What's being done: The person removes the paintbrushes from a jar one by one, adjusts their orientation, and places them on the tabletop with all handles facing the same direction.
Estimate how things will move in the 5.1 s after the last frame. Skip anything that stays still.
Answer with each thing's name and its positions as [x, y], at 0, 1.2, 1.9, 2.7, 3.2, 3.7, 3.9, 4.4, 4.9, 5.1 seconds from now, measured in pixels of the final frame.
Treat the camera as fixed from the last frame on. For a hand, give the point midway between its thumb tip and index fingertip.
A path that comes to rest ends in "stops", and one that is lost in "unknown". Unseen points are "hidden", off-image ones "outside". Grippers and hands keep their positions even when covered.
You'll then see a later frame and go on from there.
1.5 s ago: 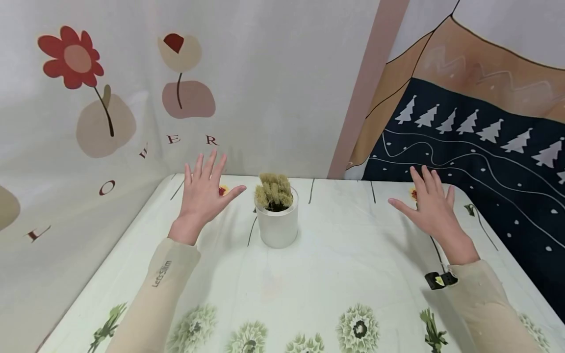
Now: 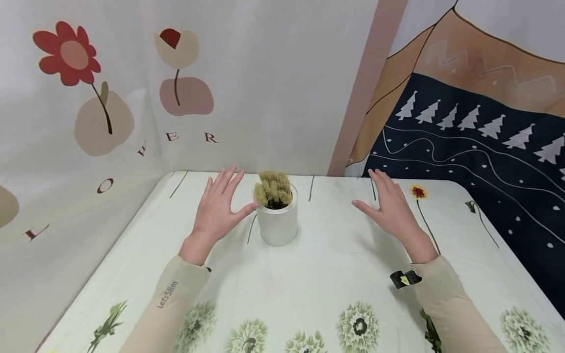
wide paintbrush with orange handle: hidden hidden hidden [287, 187] [283, 187] [282, 181] [284, 178] [287, 176] [290, 170] [293, 164]
left hand: [242, 188] [257, 199] stops
right hand: [356, 186] [295, 186] [275, 184] [277, 185] [277, 185] [275, 179] [276, 176] [279, 167] [287, 154] [294, 149]

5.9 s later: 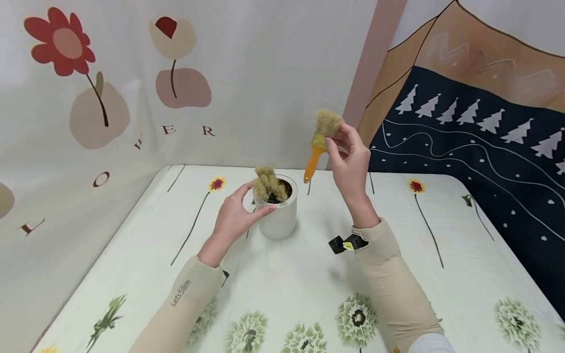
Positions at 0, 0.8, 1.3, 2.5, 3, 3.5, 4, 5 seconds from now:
wide paintbrush with orange handle: [318, 147] [325, 163] [325, 180] [324, 195] [320, 194] [321, 193] [319, 199] [319, 199]
right hand: [322, 131] [326, 146] [324, 161] [319, 181] [318, 183] [317, 181] [311, 170] [274, 187]

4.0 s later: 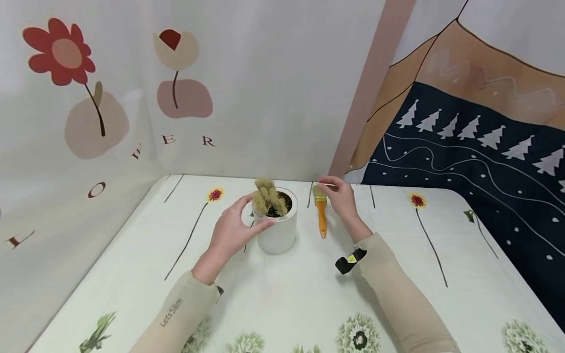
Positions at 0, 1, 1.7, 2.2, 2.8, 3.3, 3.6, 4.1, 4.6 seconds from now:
narrow paintbrush with orange handle: hidden [280, 207] [283, 206] [284, 204] [290, 192] [306, 171] [322, 158] [347, 161] [346, 177]
right hand: [311, 182] [274, 200] [274, 208] [276, 205] [288, 178] [315, 151] [334, 139] [355, 135] [348, 150]

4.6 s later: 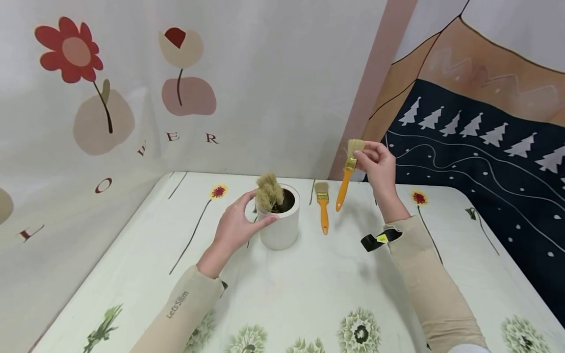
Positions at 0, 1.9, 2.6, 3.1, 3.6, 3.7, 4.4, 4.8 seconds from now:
narrow paintbrush with orange handle: [348, 174] [338, 203] [338, 208] stops
right hand: [350, 147] [335, 185] [336, 186] [336, 183] [326, 179] [321, 178] [295, 182] [273, 191]

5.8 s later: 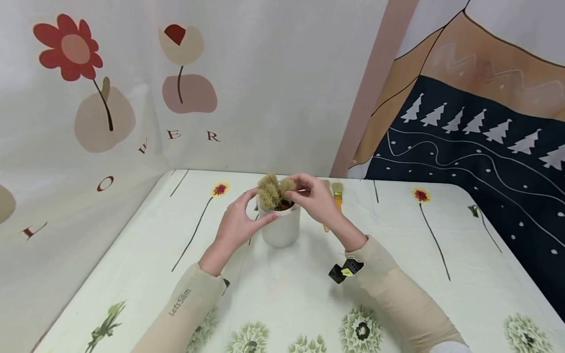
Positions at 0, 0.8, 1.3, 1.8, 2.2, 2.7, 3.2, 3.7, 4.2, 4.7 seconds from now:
narrow paintbrush with orange handle: [285, 191] [314, 159] [341, 160] [353, 177] [355, 192] [353, 202] stops
right hand: [278, 188] [319, 138] [343, 137] [353, 154] [354, 168] [351, 183] [346, 188] [346, 188] [351, 186] [331, 176]

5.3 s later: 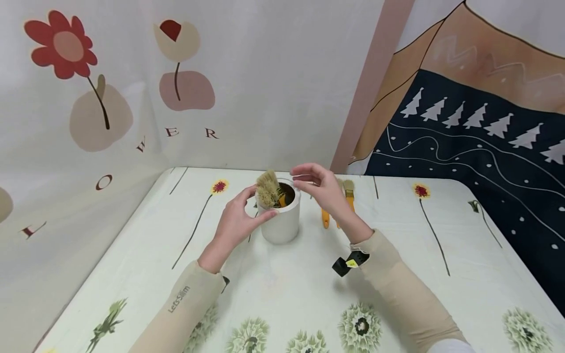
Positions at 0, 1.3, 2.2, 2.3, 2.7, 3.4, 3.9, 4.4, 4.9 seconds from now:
narrow paintbrush with orange handle: hidden [280, 189] [330, 152] [338, 152] [357, 161] [368, 188] [363, 198] [360, 202] [360, 202]
right hand: [286, 176] [271, 181] [339, 127] [345, 126] [362, 134] [366, 161] [362, 174] [358, 182] [359, 182]

